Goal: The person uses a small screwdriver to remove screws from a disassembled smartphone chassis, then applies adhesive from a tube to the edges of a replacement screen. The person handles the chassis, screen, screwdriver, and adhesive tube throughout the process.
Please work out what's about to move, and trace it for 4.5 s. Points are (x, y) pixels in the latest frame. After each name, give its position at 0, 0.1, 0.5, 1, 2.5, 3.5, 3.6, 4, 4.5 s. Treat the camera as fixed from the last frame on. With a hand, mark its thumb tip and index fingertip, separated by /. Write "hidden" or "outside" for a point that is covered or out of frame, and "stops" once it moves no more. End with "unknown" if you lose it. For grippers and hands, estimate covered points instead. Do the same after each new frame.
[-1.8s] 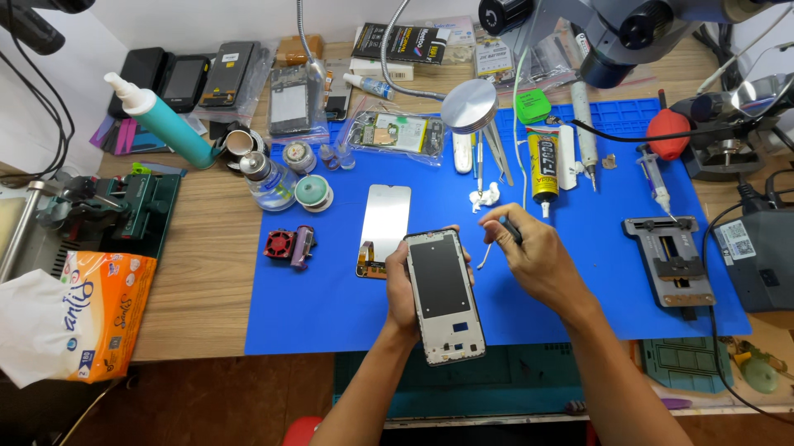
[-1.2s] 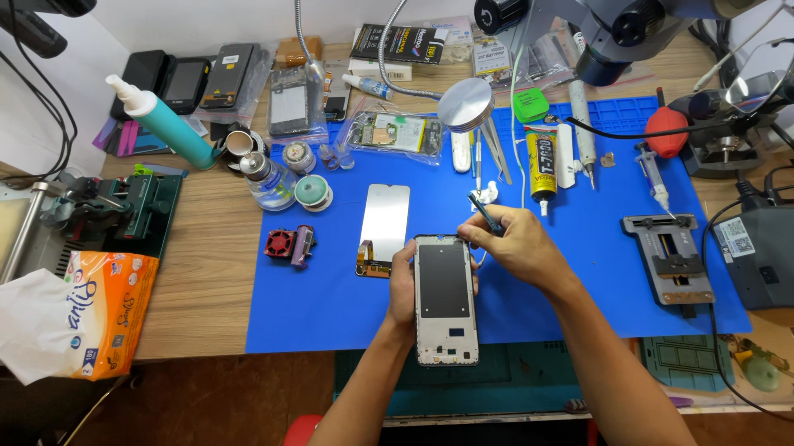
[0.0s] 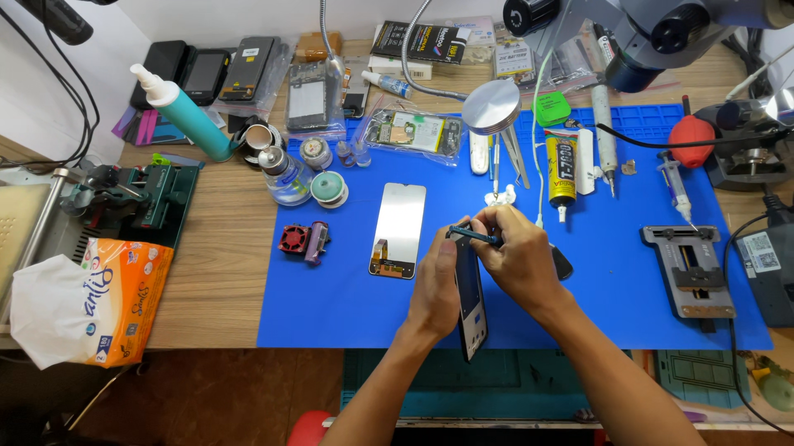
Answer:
smartphone chassis: (469, 295) (470, 295) (460, 290) (469, 296) (433, 220) (469, 259) (465, 257) (474, 256) (479, 261)
thin blue-handled brush tool: (475, 235) (480, 232) (533, 206) (479, 237) (514, 240) (603, 263) stops
left hand: (445, 243)/(473, 224) (442, 242)/(474, 229) (419, 227)/(484, 250) (433, 241)/(478, 263) (379, 320)/(356, 224) (432, 228)/(437, 194) (432, 221)/(418, 190) (321, 233)/(323, 217) (354, 241)/(357, 227)
right hand: (473, 229)/(477, 233) (473, 230)/(478, 235) (514, 211)/(517, 242) (480, 238)/(476, 235) (473, 260)/(476, 277) (478, 300)/(498, 232) (476, 294)/(498, 227) (492, 273)/(514, 233) (418, 256)/(432, 232)

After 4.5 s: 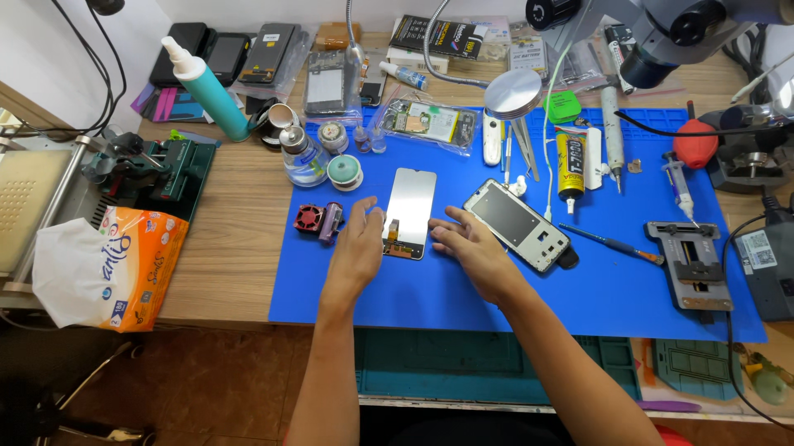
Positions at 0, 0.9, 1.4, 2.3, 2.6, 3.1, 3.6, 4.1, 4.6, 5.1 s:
replacement screen with flex cable: (408, 213) (407, 197) (450, 207) (474, 253) (465, 238) (416, 204) (438, 220) (428, 235) (414, 209) (428, 182)
yellow T-7000 adhesive tube: (571, 162) (571, 162) (571, 162) (521, 204) (410, 198) (357, 193) (382, 195) (478, 203) (501, 236) (592, 234)
left hand: (379, 217)/(378, 207) (334, 210)/(339, 207) (442, 212)/(451, 201) (455, 237)/(465, 236) (445, 230)/(454, 224) (396, 208)/(402, 202) (419, 214)/(428, 212) (409, 219)/(423, 210) (383, 200)/(401, 207) (420, 168)/(423, 175)
right hand: (437, 237)/(448, 217) (430, 213)/(422, 203) (494, 219)/(482, 210) (547, 241)/(543, 224) (493, 234)/(471, 243) (477, 256)/(465, 252) (484, 190)/(479, 230) (464, 236)/(470, 198) (518, 234)/(500, 233) (580, 244)/(591, 224)

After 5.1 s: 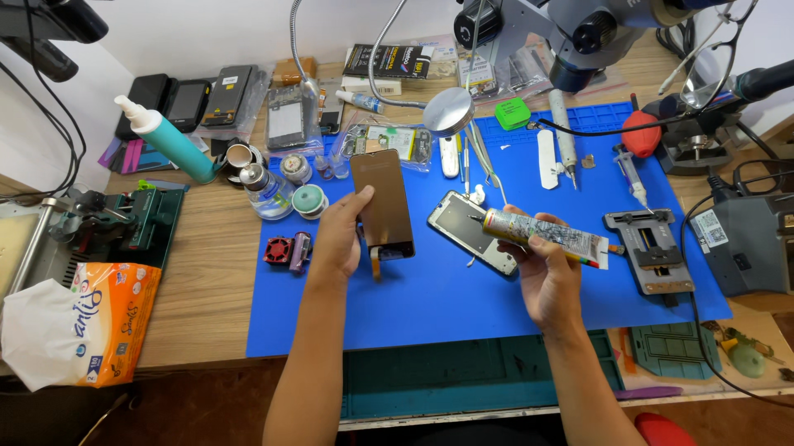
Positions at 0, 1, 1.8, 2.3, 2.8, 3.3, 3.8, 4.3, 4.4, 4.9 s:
replacement screen with flex cable: (382, 204) (426, 245) (427, 246) (428, 247) (427, 246) (421, 242) (416, 239) (408, 233) (407, 232) (400, 227)
yellow T-7000 adhesive tube: (543, 235) (517, 230) (505, 227) (506, 227) (503, 229) (500, 234) (497, 236) (494, 240) stops
left hand: (374, 191)/(379, 198) (419, 244)/(419, 232) (421, 244)/(422, 232) (418, 246)/(420, 233) (417, 244)/(420, 233) (408, 241)/(410, 230) (402, 237)/(404, 227) (396, 232)/(397, 220) (395, 232)/(395, 221) (387, 227)/(386, 214)
right hand: (533, 247)/(542, 226) (530, 239)/(523, 211) (516, 233)/(509, 205) (513, 233)/(506, 205) (512, 235)/(505, 209) (510, 244)/(505, 219) (508, 246)/(502, 221) (505, 248)/(501, 224) stops

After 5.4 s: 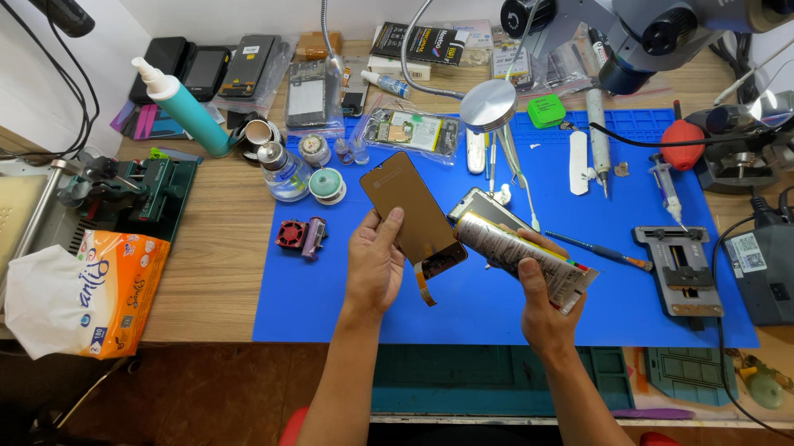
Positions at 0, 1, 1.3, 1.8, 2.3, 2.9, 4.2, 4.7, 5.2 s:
replacement screen with flex cable: (413, 216) (401, 207) (398, 207) (390, 205) (390, 205) (383, 204) (416, 222) (438, 250) (443, 256)
yellow T-7000 adhesive tube: (522, 255) (522, 264) (523, 267) (524, 272) (523, 272) (522, 278) (595, 215) stops
left hand: (401, 212)/(400, 200) (388, 206)/(388, 194) (386, 205)/(385, 192) (373, 209)/(373, 190) (373, 210)/(373, 191) (366, 210)/(366, 192) (409, 223)/(404, 208) (433, 246)/(433, 230) (436, 256)/(436, 234)
right hand: (528, 261)/(522, 235) (528, 270)/(524, 245) (524, 272)/(521, 246) (527, 284)/(526, 258) (529, 285)/(527, 258) (526, 292)/(522, 264) (480, 268)/(464, 253) (492, 226)/(475, 215) (480, 206)/(463, 197)

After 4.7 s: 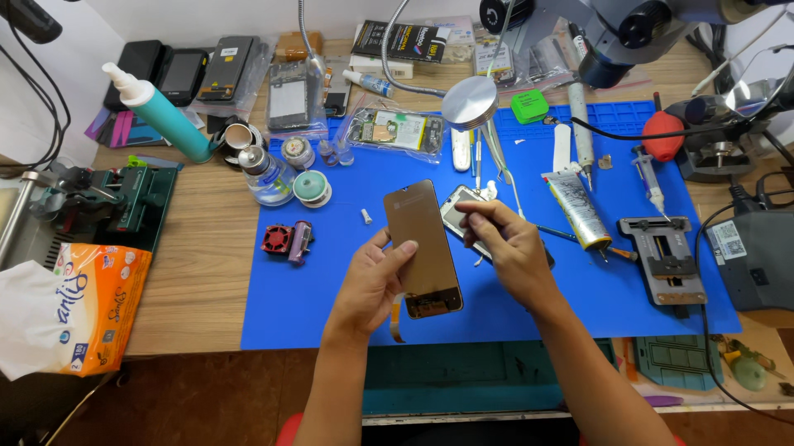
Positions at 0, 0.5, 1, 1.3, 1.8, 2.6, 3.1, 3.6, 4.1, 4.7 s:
replacement screen with flex cable: (423, 249) (429, 255) (428, 254) (428, 253) (423, 249) (400, 231) (387, 224) (378, 225) (386, 234) (389, 258)
left hand: (418, 246)/(418, 229) (422, 255)/(422, 233) (419, 250)/(419, 231) (421, 252)/(420, 232) (417, 248)/(417, 229) (396, 232)/(390, 215) (382, 227)/(374, 214) (371, 228)/(362, 219) (387, 244)/(367, 237) (383, 274)/(381, 257)
right hand: (477, 223)/(460, 213) (463, 203)/(447, 195) (460, 204)/(442, 192) (459, 207)/(441, 193) (457, 218)/(438, 204) (458, 262)/(439, 250) (461, 273)/(443, 252) (453, 278)/(434, 251) (417, 259)/(455, 231) (450, 227)/(454, 203)

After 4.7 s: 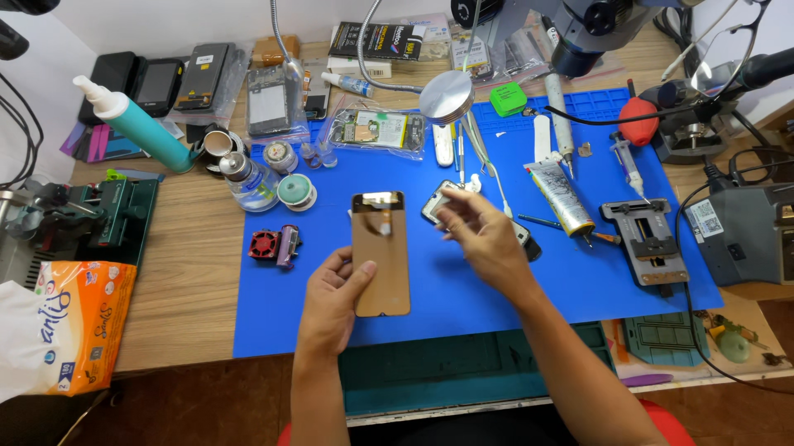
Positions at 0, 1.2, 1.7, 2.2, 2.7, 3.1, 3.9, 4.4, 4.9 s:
smartphone chassis: (447, 206) (472, 228) stops
replacement screen with flex cable: (380, 254) (384, 238) (391, 256) (403, 259) stops
yellow T-7000 adhesive tube: (560, 197) (561, 193) (585, 213) (555, 188) (531, 195) (506, 207) (503, 210) (502, 215) (501, 219)
flat white rounded strip: (542, 140) (542, 140) (584, 154) (666, 155) (596, 186) stops
left hand: (373, 271)/(371, 254) (384, 254)/(371, 231) (384, 258)/(382, 247) (395, 260)/(393, 250) (406, 260)/(403, 251) stops
right hand: (438, 220)/(440, 196) (547, 194)/(581, 181) (618, 221)/(588, 195) (591, 195)/(585, 183) (573, 190)/(549, 186) (530, 212)/(528, 198) (522, 216)/(518, 200) (522, 220)/(520, 210) (519, 223)/(515, 212)

